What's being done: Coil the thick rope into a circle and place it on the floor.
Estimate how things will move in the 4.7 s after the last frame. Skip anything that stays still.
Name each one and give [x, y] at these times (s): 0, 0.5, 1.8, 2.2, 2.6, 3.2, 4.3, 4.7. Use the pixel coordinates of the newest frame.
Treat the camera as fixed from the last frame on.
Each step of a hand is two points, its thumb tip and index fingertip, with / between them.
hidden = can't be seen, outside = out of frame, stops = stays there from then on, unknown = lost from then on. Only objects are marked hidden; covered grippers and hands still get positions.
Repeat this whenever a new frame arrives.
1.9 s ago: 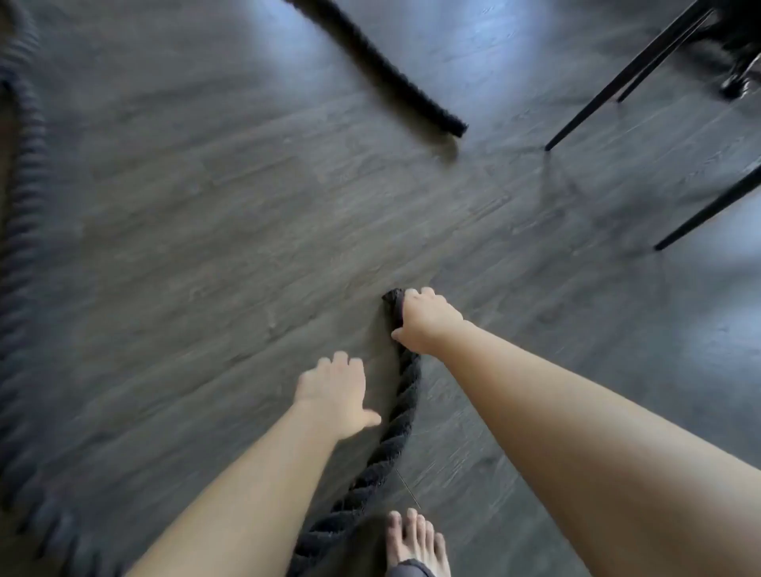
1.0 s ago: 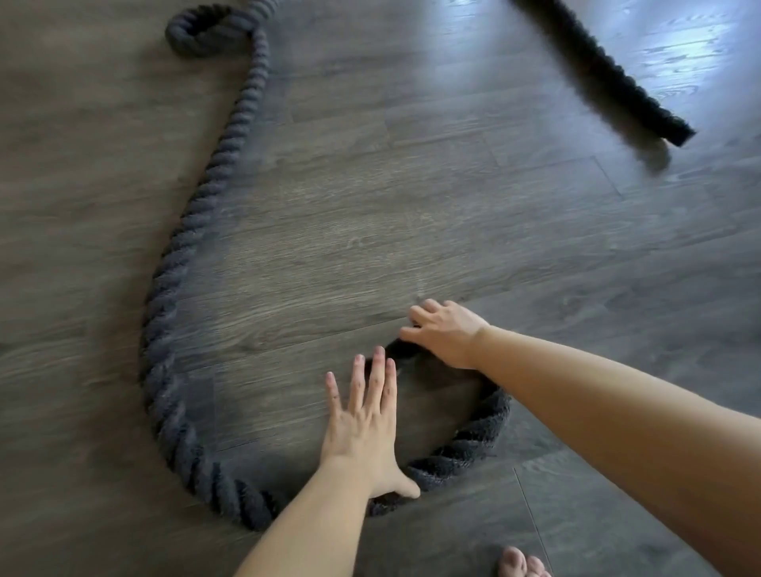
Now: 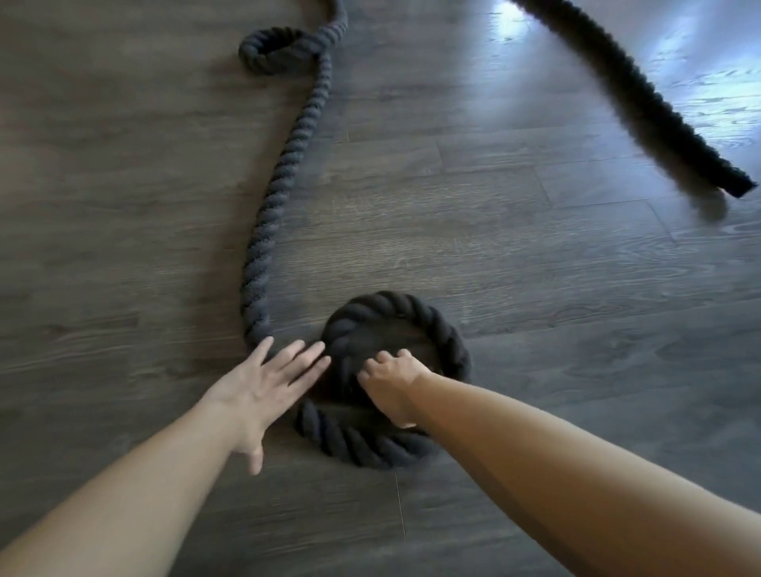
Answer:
thick black battle rope: [369, 446] [407, 400] [376, 304] [355, 259] [342, 236] [352, 167] [341, 93] [343, 80]
left hand: [274, 467]/[328, 352] [400, 428]/[363, 356] [355, 325]/[335, 272] [319, 275]/[352, 214] [305, 253]/[310, 204] [318, 193]/[335, 136] [288, 110]/[333, 68] [318, 103]/[322, 61]
right hand: [377, 395]/[363, 374] [434, 355]/[423, 324] [395, 267]/[442, 238] [373, 245]/[433, 235] [391, 221]/[435, 194] [384, 166]/[435, 152] [384, 97]/[409, 72] [386, 76]/[400, 50]

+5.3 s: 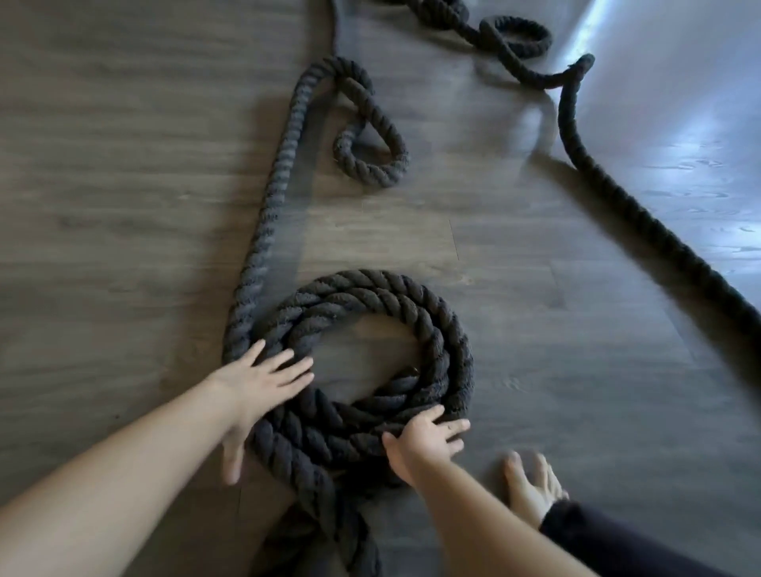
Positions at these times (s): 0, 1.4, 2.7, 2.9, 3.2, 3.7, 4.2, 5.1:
thick black battle rope: [345, 428] [400, 261] [387, 124] [385, 121] [378, 108] [384, 99] [388, 77] [376, 36]
left hand: [251, 469]/[316, 361] [410, 307]/[383, 251] [418, 212]/[387, 184] [360, 182]/[372, 162] [332, 179]/[354, 154] [368, 173]/[359, 163] [366, 145]/[374, 119] [374, 96]/[383, 74]
right hand: [388, 426]/[444, 407] [420, 244]/[472, 223] [406, 174]/[454, 164] [405, 166]/[450, 155] [407, 150]/[450, 139] [403, 145]/[450, 132] [422, 122]/[438, 96] [414, 87]/[439, 74]

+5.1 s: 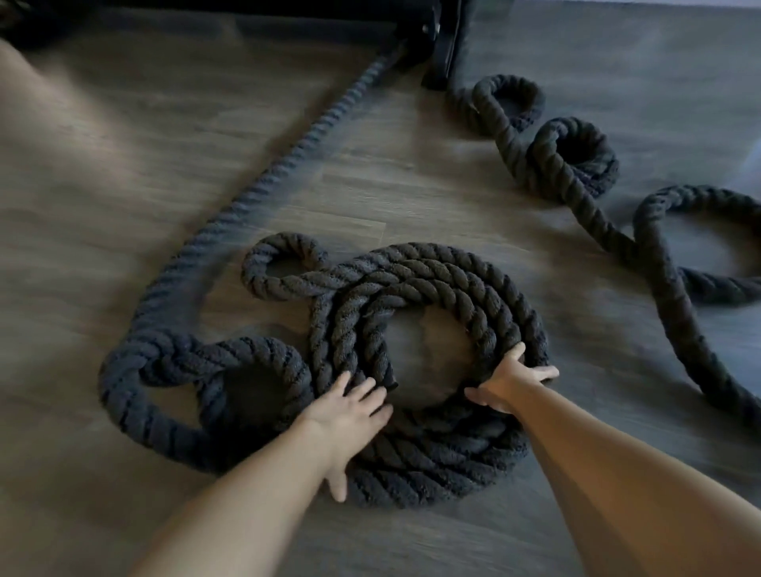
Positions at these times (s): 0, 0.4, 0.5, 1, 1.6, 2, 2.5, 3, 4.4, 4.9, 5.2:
thick black battle rope: [398, 285] [394, 247] [392, 234] [372, 208] [379, 175] [381, 162] [371, 206] [360, 182] [338, 102] [343, 93] [327, 79]
left hand: [339, 481]/[389, 385] [337, 402]/[398, 329] [354, 397]/[402, 315] [377, 377]/[394, 292] [319, 290]/[370, 227] [336, 285]/[365, 218] [380, 244]/[360, 191] [378, 220]/[350, 174] [413, 125]/[399, 97] [420, 119]/[396, 108] [459, 12]/[443, 6]
right hand: [457, 389]/[520, 344] [460, 327]/[497, 279] [458, 308]/[487, 261] [430, 283]/[498, 266] [421, 257]/[478, 238] [422, 239]/[466, 214] [376, 238]/[431, 211] [382, 211]/[413, 174] [404, 98]/[431, 96] [429, 83]/[444, 90] [476, 5]/[490, 12]

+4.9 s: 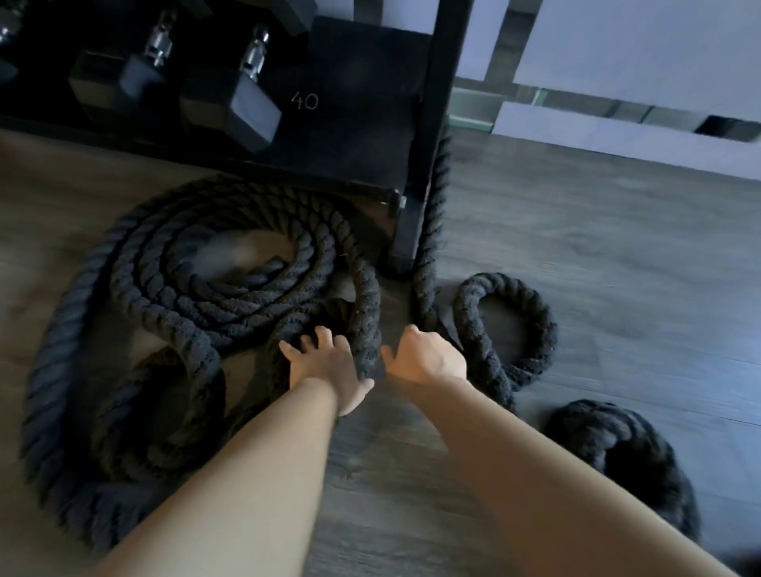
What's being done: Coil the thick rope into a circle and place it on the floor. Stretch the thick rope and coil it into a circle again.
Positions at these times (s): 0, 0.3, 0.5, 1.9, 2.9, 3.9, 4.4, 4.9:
thick black battle rope: [244, 309] [215, 290] [215, 290] [215, 290] [215, 290] [215, 290] hidden hidden
left hand: [371, 375]/[332, 339] [447, 287]/[414, 261] outside unknown
right hand: [387, 338]/[411, 335] [482, 292]/[507, 297] outside unknown

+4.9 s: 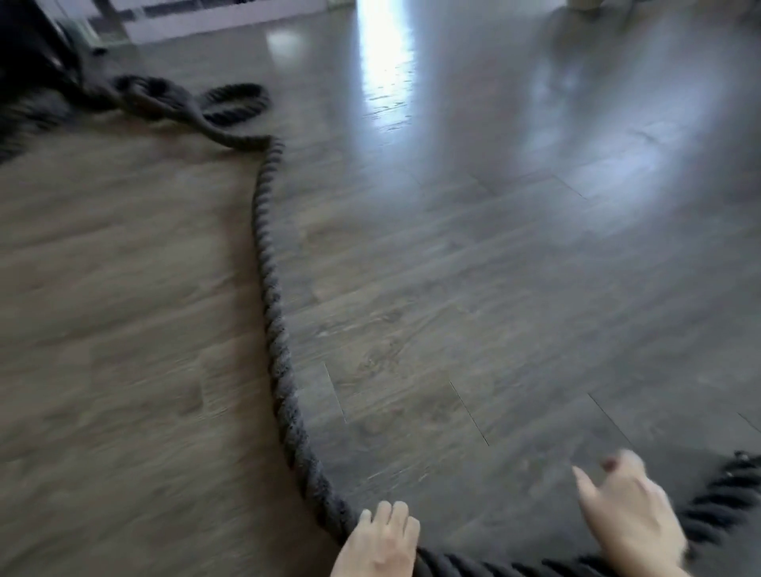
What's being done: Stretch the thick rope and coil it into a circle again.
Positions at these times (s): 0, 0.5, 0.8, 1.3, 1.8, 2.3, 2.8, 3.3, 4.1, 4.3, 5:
thick black battle rope: [327, 506] [421, 540] [380, 536] [350, 459] [321, 437] [299, 306] [281, 337] [224, 315] [260, 281] [242, 279] [243, 215]
left hand: [397, 551]/[395, 559] [393, 560]/[338, 454] [335, 469]/[264, 448] [275, 463]/[287, 410] [294, 421]/[324, 345] [294, 350]/[297, 342] [245, 349]/[271, 285] [295, 285]/[286, 271] [245, 260]/[243, 236] [177, 291]/[205, 249] [233, 226]/[215, 206]
right hand: [568, 459]/[603, 464] [546, 432]/[575, 418] [467, 390]/[455, 357] [412, 334]/[389, 330] [388, 333]/[374, 316] [285, 329]/[316, 325] [323, 340]/[306, 325] [290, 265]/[336, 284] [267, 257]/[313, 228] [267, 255]/[304, 219] [248, 213]/[281, 219]

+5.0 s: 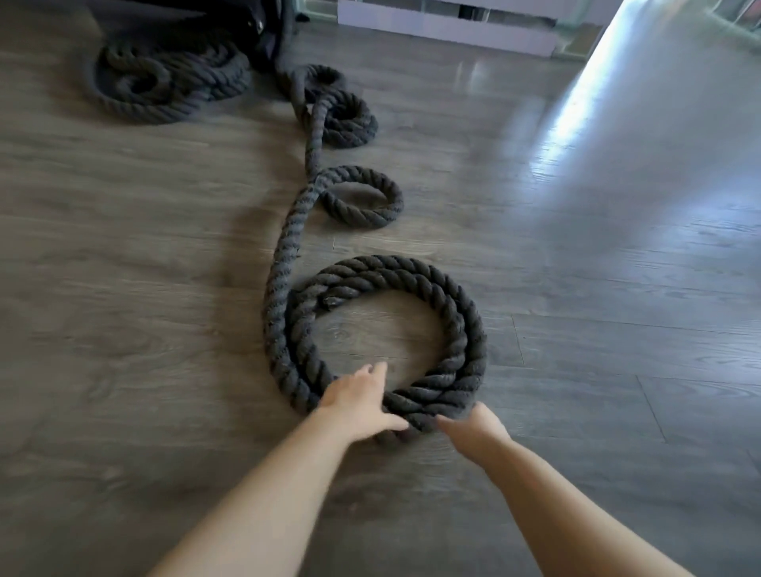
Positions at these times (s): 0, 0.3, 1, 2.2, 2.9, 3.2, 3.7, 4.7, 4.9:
thick black battle rope: [410, 399] [361, 402] [317, 271] [346, 196] [346, 146] [334, 141] [339, 121] [330, 106] [324, 107]
left hand: [395, 428]/[374, 357] [313, 421]/[328, 344] [391, 357]/[377, 313] [369, 260]/[371, 224] [316, 206]/[363, 176] [332, 203]/[363, 166] [345, 173]/[359, 151] [374, 155]/[379, 133] [334, 133]/[356, 118]
right hand: [422, 410]/[454, 416] [387, 390]/[459, 380] [403, 313]/[430, 319] [437, 220]/[474, 214] [404, 213]/[446, 200] [401, 185]/[441, 192] [397, 172]/[445, 174] [385, 127]/[427, 125] [392, 133]/[424, 123]

